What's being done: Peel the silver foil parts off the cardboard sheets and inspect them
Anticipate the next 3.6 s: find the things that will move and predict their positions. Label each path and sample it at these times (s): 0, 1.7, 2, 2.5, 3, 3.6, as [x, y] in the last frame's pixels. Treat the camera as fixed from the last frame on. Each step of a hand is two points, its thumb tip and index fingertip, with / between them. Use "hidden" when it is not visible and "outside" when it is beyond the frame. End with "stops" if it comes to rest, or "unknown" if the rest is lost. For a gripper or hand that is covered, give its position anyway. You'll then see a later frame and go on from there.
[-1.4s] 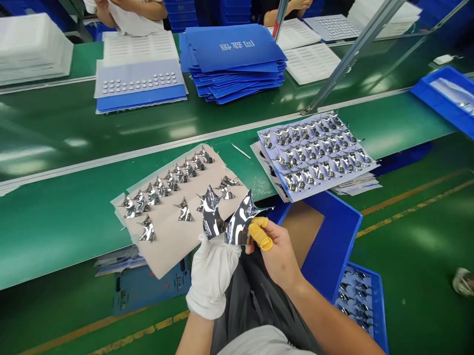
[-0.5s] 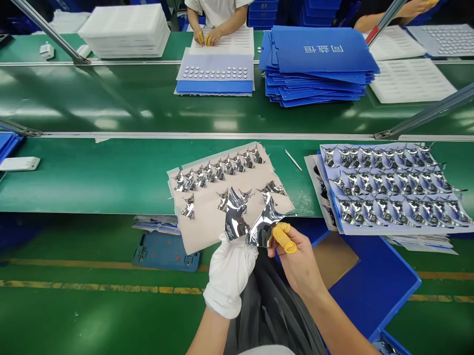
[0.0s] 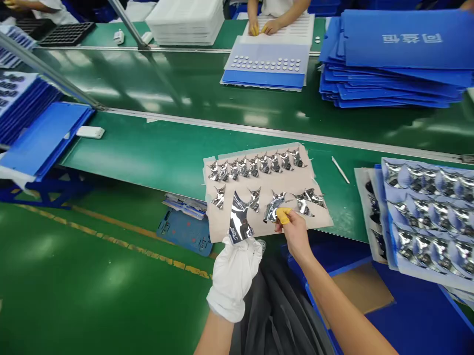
silver foil part: [239, 219] [359, 307] outside hidden hidden hidden
left hand: [234, 238]/[235, 236] [317, 280]/[327, 270] outside unknown
right hand: [277, 211]/[276, 214] [380, 313]/[379, 322] outside unknown

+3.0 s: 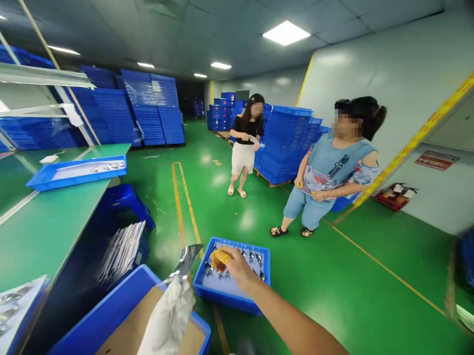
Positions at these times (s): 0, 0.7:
left hand: [191, 274]/[190, 270] [178, 290]/[181, 293]
right hand: [211, 245]/[209, 257] [181, 284]/[185, 281]

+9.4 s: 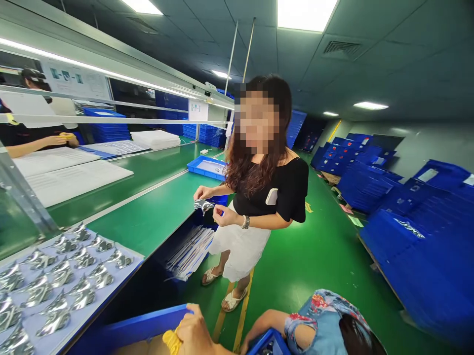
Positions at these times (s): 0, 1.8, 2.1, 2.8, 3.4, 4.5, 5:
right hand: [164, 338]/[183, 343] [187, 243]/[186, 243] [160, 311]/[163, 306] outside unknown

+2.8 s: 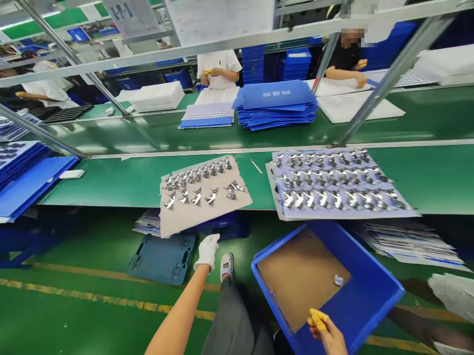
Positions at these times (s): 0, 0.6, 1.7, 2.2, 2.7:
silver foil part: [170, 201] [171, 198] [159, 185] [159, 181] [159, 176]
silver foil part: [184, 197] [183, 194] [176, 181] [165, 174] [163, 172]
left hand: [218, 235]/[218, 238] [170, 202]/[165, 200] [142, 185]/[143, 185] [138, 180]/[141, 178] [141, 178]/[138, 173]
right hand: [309, 315]/[310, 312] [182, 202]/[181, 204] [169, 176]/[175, 175] [158, 166]/[163, 166] [157, 164]/[162, 162]

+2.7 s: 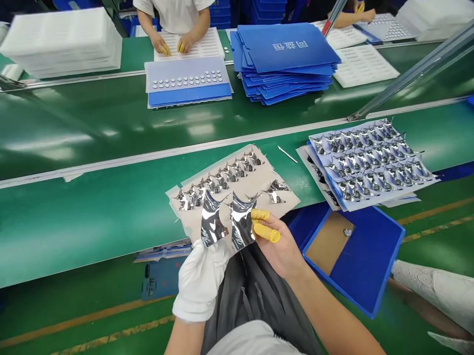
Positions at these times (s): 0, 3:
silver foil part: [241, 221] [216, 224]
left hand: [206, 243]/[202, 240] [164, 245]/[167, 243]
right hand: [256, 224]/[251, 214] [225, 233]/[219, 236]

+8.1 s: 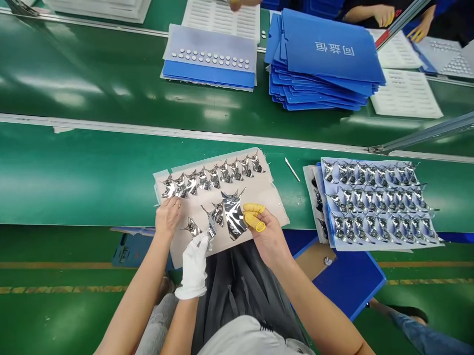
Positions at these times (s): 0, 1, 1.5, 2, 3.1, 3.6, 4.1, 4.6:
silver foil part: [193, 228] hidden hidden outside hidden hidden hidden hidden
silver foil part: [234, 214] [208, 216] [151, 231] hidden [133, 214] [117, 240] [105, 248] [135, 227]
right hand: [246, 215]/[246, 208] [218, 226]/[222, 214] [145, 237]/[158, 224] [128, 247]/[130, 247] [131, 224]/[129, 219] [68, 269]/[85, 254] [89, 264]/[101, 249] [143, 234]/[146, 226]

